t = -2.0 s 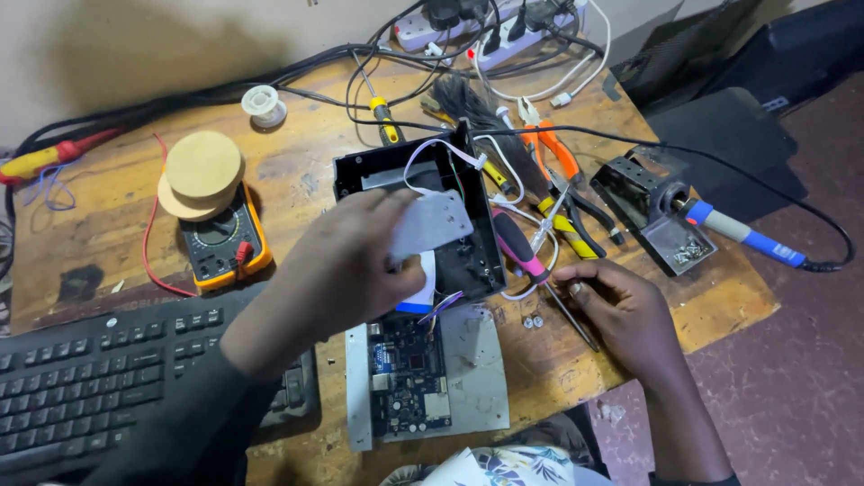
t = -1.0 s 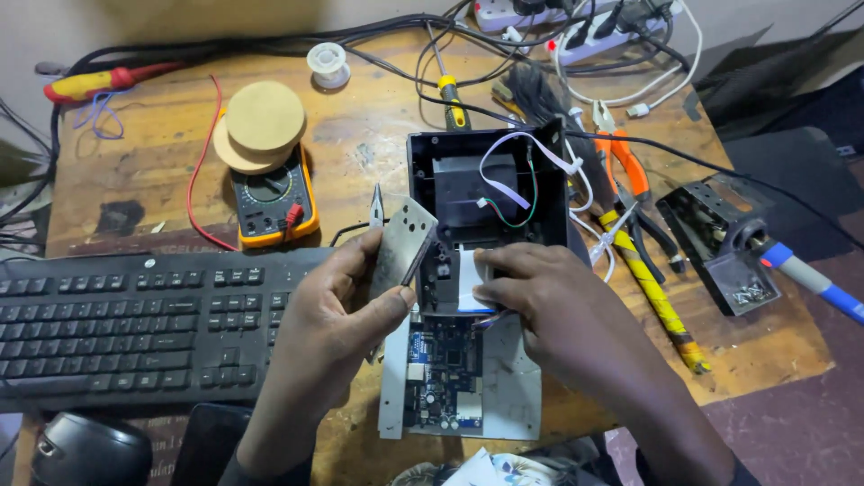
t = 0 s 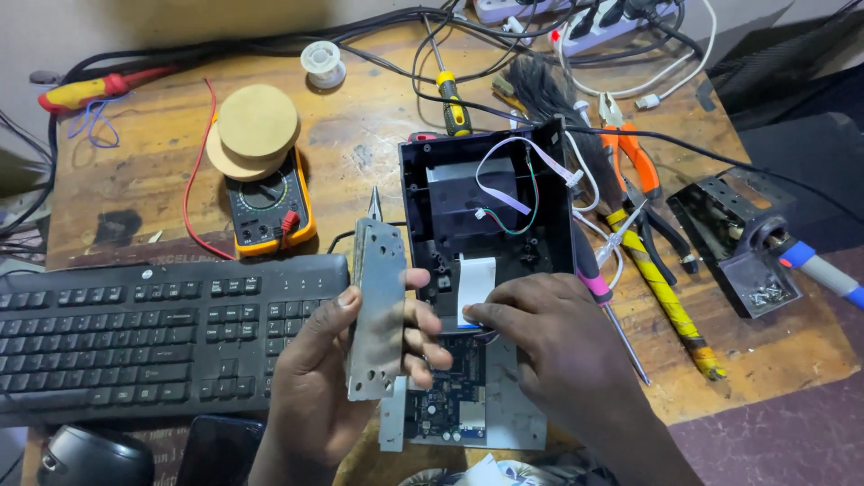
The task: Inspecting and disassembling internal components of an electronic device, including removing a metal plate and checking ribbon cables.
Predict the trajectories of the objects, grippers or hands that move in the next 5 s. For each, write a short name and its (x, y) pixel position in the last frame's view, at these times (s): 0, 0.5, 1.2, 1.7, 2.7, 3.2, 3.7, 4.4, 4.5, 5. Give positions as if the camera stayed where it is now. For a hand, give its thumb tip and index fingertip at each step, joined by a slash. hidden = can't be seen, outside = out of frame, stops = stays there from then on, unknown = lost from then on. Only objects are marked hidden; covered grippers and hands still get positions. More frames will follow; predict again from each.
perforated metal plate (initially a stack): (377, 309) (421, 338) (498, 374) (518, 389) (541, 384) (515, 372) (522, 374) (521, 369) (518, 368) (518, 357)
white ribbon cable with blue tip: (475, 290) (486, 272) (485, 299) stops
left hand: (356, 294)/(428, 278) (405, 321)/(478, 300) (515, 374)/(543, 347) (531, 402)/(539, 400) (510, 437)/(496, 369) (497, 427)/(488, 339) (501, 433)/(497, 337) (452, 366)/(489, 329) (447, 367)/(484, 324) (481, 438)/(474, 332)
right hand: (529, 354)/(471, 308) (546, 318)/(503, 281) outside/(504, 273) (505, 469)/(537, 293) (557, 416)/(557, 330) (532, 408)/(529, 330) (539, 407)/(538, 325) (543, 403)/(534, 320) (544, 407)/(531, 324) (561, 389)/(540, 288)

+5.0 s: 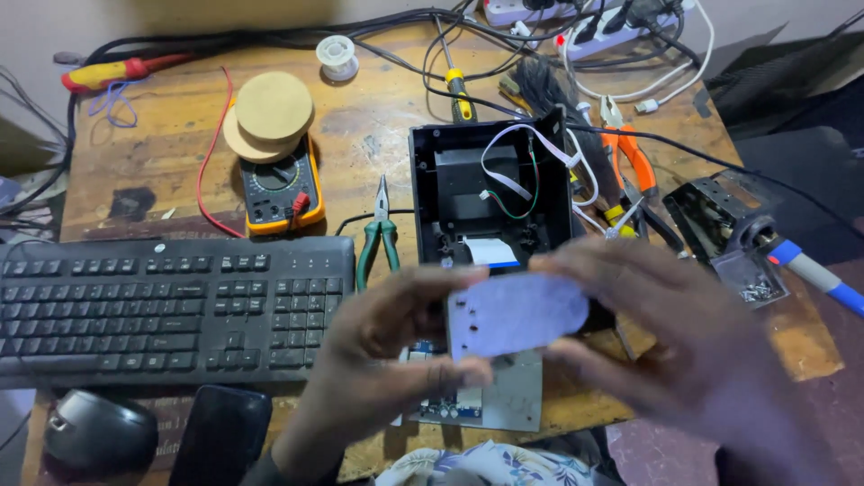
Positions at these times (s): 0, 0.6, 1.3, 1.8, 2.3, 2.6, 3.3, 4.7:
perforated metal plate (initially a stack): (517, 315) (491, 228) (479, 230) (474, 232) (472, 226) (471, 225) (474, 226) (496, 230)
left hand: (482, 379)/(479, 286) (380, 262)/(392, 243) (433, 244)/(431, 211) (440, 243)/(448, 223) (443, 235)/(449, 216) (443, 241)/(455, 201) (445, 242)/(459, 197) (461, 254)/(474, 199)
right hand: (555, 352)/(539, 256) (507, 250)/(498, 191) (496, 251)/(489, 197) (490, 257)/(478, 208) (509, 239)/(484, 206) (513, 244)/(484, 208) (511, 245)/(487, 212) (563, 256)/(572, 212)

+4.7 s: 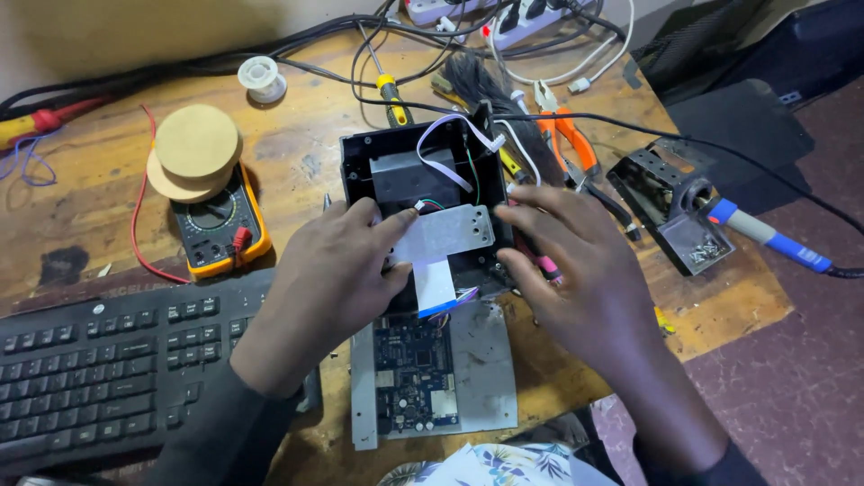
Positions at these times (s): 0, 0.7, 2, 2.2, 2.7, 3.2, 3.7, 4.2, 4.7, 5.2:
perforated metal plate (initially a stack): (439, 235) (430, 236) (462, 198) (462, 200) (433, 196) (412, 227) (460, 235) (454, 240) (450, 239) (441, 241)
white ribbon cable with blue tip: (433, 288) (433, 288) (433, 288) (433, 288) (438, 280) (443, 273) (445, 298) (441, 294) (438, 291) (436, 288)
left hand: (407, 264)/(412, 207) (395, 262)/(393, 234) (446, 237)/(425, 165) (448, 232)/(436, 194) (434, 245)/(422, 174) (418, 280)/(440, 208) (438, 263)/(450, 222) (440, 266)/(436, 237) (435, 272)/(429, 245) (403, 267)/(413, 229)
right hand: (501, 253)/(501, 209) (475, 239)/(487, 222) (486, 188)/(474, 150) (485, 193)/(474, 151) (446, 319)/(406, 256) (442, 324)/(431, 303) (505, 346)/(458, 323) (518, 260)/(503, 235) (492, 258)/(489, 223) (488, 261)/(484, 219)

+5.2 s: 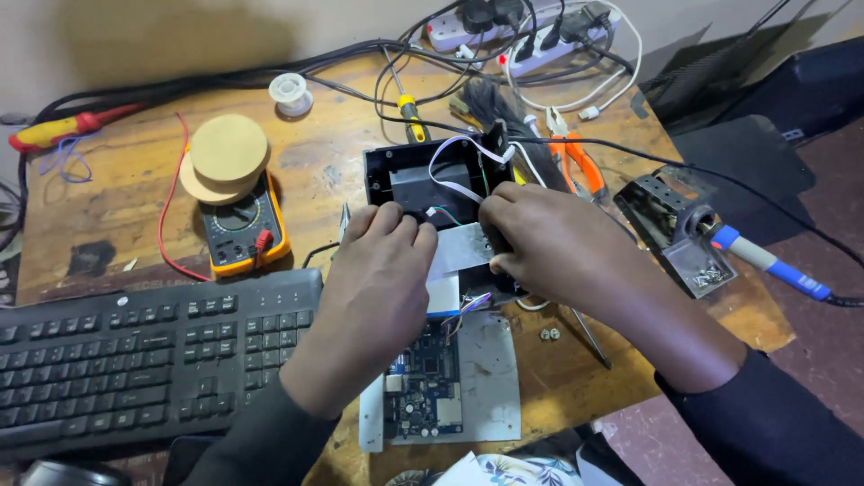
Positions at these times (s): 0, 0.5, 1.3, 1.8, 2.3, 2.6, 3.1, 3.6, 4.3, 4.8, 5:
perforated metal plate (initially a stack): (454, 250) (451, 246) (456, 245) (458, 244) (467, 239) (490, 249) (465, 250) (462, 244) (480, 253) (468, 246) (473, 248)
perforated metal plate: hidden hidden hidden hidden hidden hidden (557, 358) (511, 371) stops
left hand: (416, 273)/(428, 238) (426, 254)/(434, 241) (428, 275)/(441, 252) (420, 276)/(442, 237) (425, 274)/(448, 210) (451, 278)/(477, 224) (448, 278)/(449, 244) (443, 269)/(442, 242) (490, 284)/(478, 237) (454, 280)/(457, 245) (442, 268)/(460, 243)
right hand: (497, 270)/(496, 230) (497, 260)/(481, 223) (500, 262)/(482, 227) (504, 260)/(483, 224) (511, 249)/(491, 198) (516, 274)/(514, 207) (561, 348)/(550, 327) (570, 325)/(552, 303) (503, 280)/(488, 211) (584, 358)/(539, 327) (596, 372)/(539, 326)

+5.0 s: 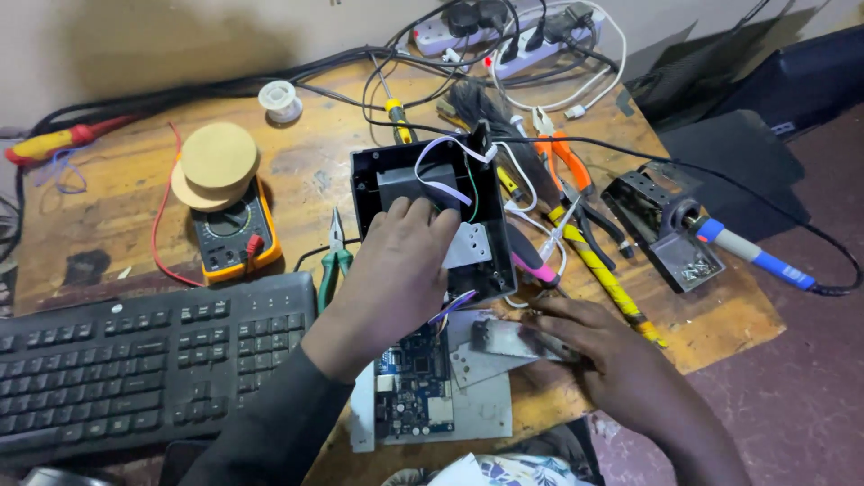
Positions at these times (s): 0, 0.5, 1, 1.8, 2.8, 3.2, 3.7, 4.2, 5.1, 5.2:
perforated metal plate (initially a stack): (458, 246) (433, 252) (449, 249) (443, 252) (399, 251) (407, 249) (407, 248) (400, 250) (426, 250) (426, 250)
perforated metal plate: (527, 342) hidden hidden (510, 348) stops
perforated metal plate: hidden (538, 312) (516, 342) (517, 339) hidden hidden hidden hidden (510, 343) (510, 346)
left hand: (428, 267)/(445, 242) (522, 348)/(530, 311) (427, 270)/(433, 248) (410, 287)/(425, 278) (371, 273)/(377, 259) (378, 276)/(390, 258) (376, 300)/(393, 249) (416, 307)/(406, 290) (399, 344)/(417, 310) (437, 377)/(448, 328)
right hand: (586, 366)/(527, 322) (559, 309)/(540, 276) (546, 325)/(535, 305) (557, 293)/(538, 279) (490, 298)/(413, 255) (486, 297)/(424, 257) (485, 275)/(416, 241) (469, 292)/(412, 242) (537, 362)/(511, 322) (532, 365)/(512, 330)

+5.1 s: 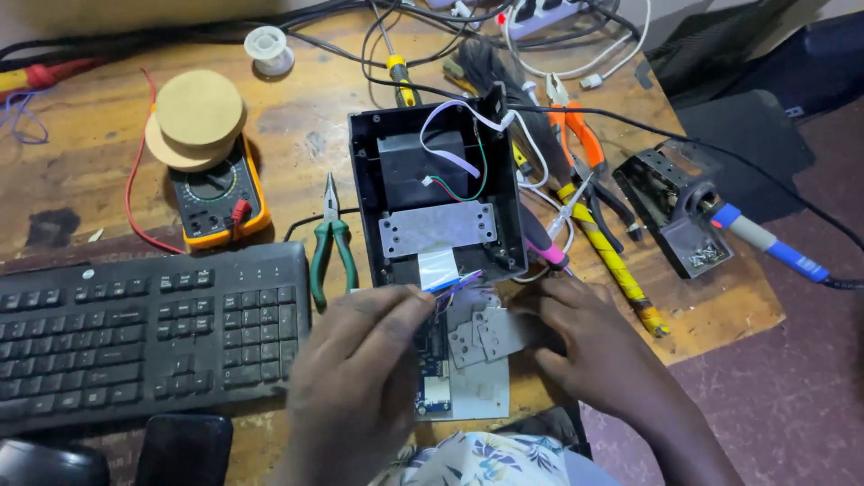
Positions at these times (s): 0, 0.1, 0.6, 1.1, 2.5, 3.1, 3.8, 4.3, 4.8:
perforated metal plate: (521, 339) (521, 339) (521, 339) (521, 339) (521, 339) (520, 333) (426, 232) (409, 227) (414, 226)
perforated metal plate: (516, 331) (516, 334) (516, 281) (403, 233) (439, 228) (443, 224) hidden hidden hidden
left hand: (406, 334)/(427, 298) (443, 368)/(459, 317) (389, 332)/(408, 298) (358, 316)/(377, 289) (418, 313)/(416, 255) (463, 274)/(453, 241) (340, 276)/(350, 241) (413, 303)/(413, 257) (426, 303)/(418, 252)
right hand: (542, 350)/(516, 307) (536, 354)/(516, 315) (545, 322)/(530, 259) (419, 253)/(395, 207) (542, 221)/(498, 199) (527, 360)/(514, 314) (454, 260)/(429, 202) (431, 251)/(410, 201) (434, 246)/(408, 200)

